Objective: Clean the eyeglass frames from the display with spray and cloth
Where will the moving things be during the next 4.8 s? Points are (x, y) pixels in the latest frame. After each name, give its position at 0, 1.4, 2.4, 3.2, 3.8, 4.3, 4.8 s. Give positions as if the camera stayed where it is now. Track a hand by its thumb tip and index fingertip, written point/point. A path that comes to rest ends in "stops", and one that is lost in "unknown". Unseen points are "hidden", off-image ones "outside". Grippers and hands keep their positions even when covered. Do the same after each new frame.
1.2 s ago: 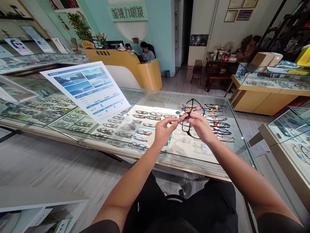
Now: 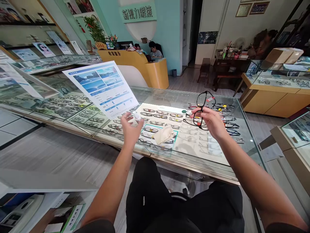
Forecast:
black eyeglass frames: (202, 109) (194, 109) (206, 102) (207, 102) (204, 104) stops
small white spray bottle: (137, 117) (187, 107) (190, 108) (167, 99) stops
left hand: (140, 120)/(132, 117) (190, 98)/(188, 113) (192, 99)/(191, 113) (170, 104)/(168, 101) (159, 143)/(160, 140) (158, 139)/(160, 140) (156, 122)/(155, 124)
right hand: (200, 114)/(193, 113) (193, 113)/(187, 116) (204, 105)/(197, 103) (206, 104)/(199, 103) (205, 106)/(197, 104) (203, 107)/(195, 106) (202, 108)/(195, 107)

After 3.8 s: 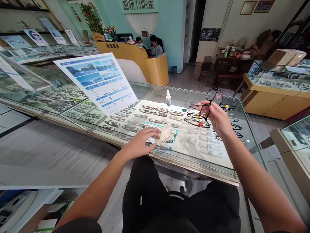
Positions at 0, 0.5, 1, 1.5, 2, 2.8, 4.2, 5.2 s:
black eyeglass frames: (209, 104) (208, 104) (207, 105) (207, 106) (208, 104) (200, 109) (198, 110) (198, 112)
beige cleaning cloth: (165, 134) (167, 134) (163, 131) (163, 125) (187, 104) (193, 106) stops
left hand: (159, 143)/(161, 140) (158, 139)/(161, 140) (156, 121)/(155, 123) (169, 113)/(165, 117) (188, 90)/(185, 95) (193, 96)/(194, 104) (199, 103)/(194, 108) (199, 102)/(194, 108)
right hand: (210, 106)/(201, 104) (208, 107)/(199, 106) (207, 108)/(199, 106) (206, 108)/(198, 107) (207, 107)/(198, 108) (199, 111)/(192, 113) (197, 112)/(191, 122) (197, 112)/(189, 121)

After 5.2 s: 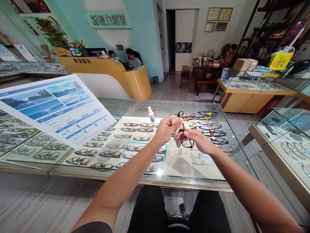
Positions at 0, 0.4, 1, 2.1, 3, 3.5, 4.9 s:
black eyeglass frames: (184, 130) (186, 129) (185, 131) (198, 117) (196, 120) (196, 120) (191, 122)
beige cleaning cloth: (178, 129) (180, 129) (179, 130) (183, 131) (183, 130) (182, 131) (185, 138)
left hand: (183, 121)/(179, 126) (181, 124)/(180, 126) (178, 117)/(179, 126) (180, 117)/(182, 124) (182, 119)/(187, 122) (184, 120)/(184, 126) (189, 129)/(184, 138)
right hand: (183, 132)/(176, 141) (186, 129)/(180, 138) (184, 131)/(178, 140) (201, 116)/(191, 123) (198, 122)/(185, 124) (198, 121)/(186, 124) (191, 124)/(180, 124)

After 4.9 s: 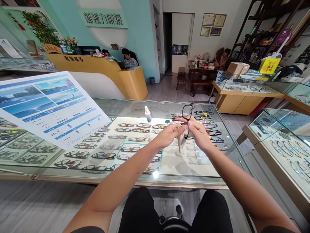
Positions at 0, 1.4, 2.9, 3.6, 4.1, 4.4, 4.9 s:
black eyeglass frames: (187, 120) (188, 121) (195, 121) (191, 125) (190, 125) (190, 128) (191, 128)
left hand: (186, 127)/(181, 137) (186, 126)/(185, 128) (176, 121)/(174, 122) (188, 135)/(187, 134) (186, 134)/(184, 136) (185, 132)/(179, 111) (185, 133)/(179, 117)
right hand: (188, 123)/(177, 123) (186, 123)/(182, 133) (197, 119)/(190, 130) (191, 122)/(188, 134) (191, 122)/(187, 134) (191, 124)/(188, 138) (196, 121)/(190, 131)

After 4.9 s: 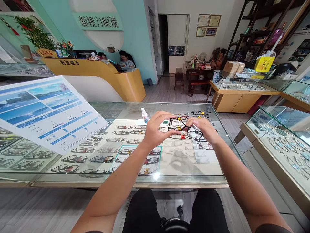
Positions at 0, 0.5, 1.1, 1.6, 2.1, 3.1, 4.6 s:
black eyeglass frames: (186, 128) (177, 113) (191, 71) (193, 70) (190, 69) stops
left hand: (181, 133)/(174, 117) (174, 120)/(163, 109) (186, 80)/(172, 65) (182, 79)/(168, 65) (179, 76)/(165, 64) (181, 77)/(166, 66) (181, 77)/(166, 65)
right hand: (191, 121)/(186, 131) (187, 119)/(193, 110) (205, 82)/(213, 69) (207, 80)/(214, 67) (207, 79)/(212, 68) (207, 80)/(211, 68) (210, 80)/(211, 68)

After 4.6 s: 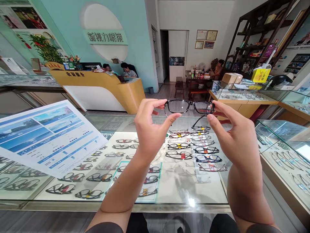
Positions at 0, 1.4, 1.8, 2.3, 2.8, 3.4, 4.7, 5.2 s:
black eyeglass frames: (190, 107) (186, 100) (187, 100) (186, 103) (189, 106) (189, 106) (185, 109) (188, 114)
left hand: (183, 115)/(168, 102) (175, 110)/(162, 92) (178, 113)/(162, 93) (182, 115)/(160, 97) (183, 119)/(160, 98) (184, 118)/(162, 97) (184, 114)/(164, 96) (187, 119)/(177, 101)
right hand: (210, 117)/(210, 103) (207, 120)/(212, 94) (204, 118)/(211, 93) (207, 112)/(211, 95) (220, 105)/(216, 98) (221, 106)/(218, 101) (211, 111)/(206, 105) (193, 118)/(191, 116)

